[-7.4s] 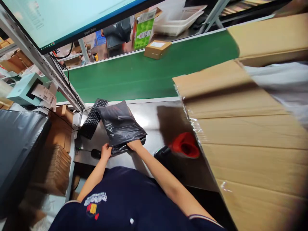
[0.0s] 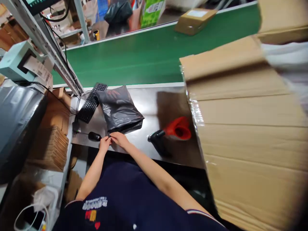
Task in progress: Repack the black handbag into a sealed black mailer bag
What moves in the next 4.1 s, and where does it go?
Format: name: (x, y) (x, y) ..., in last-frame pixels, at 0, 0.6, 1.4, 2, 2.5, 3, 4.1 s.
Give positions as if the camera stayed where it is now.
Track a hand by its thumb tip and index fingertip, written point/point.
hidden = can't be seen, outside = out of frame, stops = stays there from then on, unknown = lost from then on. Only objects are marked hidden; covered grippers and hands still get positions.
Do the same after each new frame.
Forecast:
black plastic mailer bag: (119, 110) (120, 109) (118, 115) (117, 116) (118, 117) (113, 120) (114, 119)
left hand: (112, 137)/(112, 138) (111, 137)/(111, 137) (106, 141)/(104, 142) (94, 140)/(92, 133) (106, 136)/(114, 131) (94, 139)/(104, 133) (95, 131)/(94, 130)

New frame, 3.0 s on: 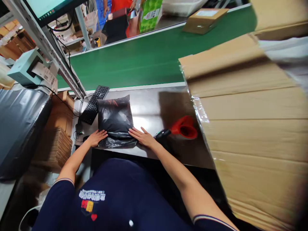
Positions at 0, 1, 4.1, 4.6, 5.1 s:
black plastic mailer bag: (116, 121) (117, 120) (109, 119) (112, 116) (115, 113)
white shipping label: (45, 74) (45, 74) (49, 73) (72, 69) (117, 126)
left hand: (98, 140)/(107, 135) (98, 132)/(97, 132) (38, 69)/(40, 70) (81, 73)/(82, 72) (106, 129)/(106, 131)

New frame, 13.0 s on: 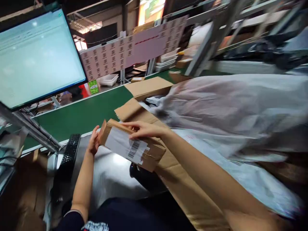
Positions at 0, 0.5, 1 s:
small cardboard box with barcode label: (131, 145) (93, 163) (93, 163)
left hand: (102, 132)/(101, 126) (99, 177)/(103, 185) (89, 191)/(88, 184)
right hand: (128, 138)/(120, 127) (102, 162)/(104, 163) (105, 172)/(107, 175)

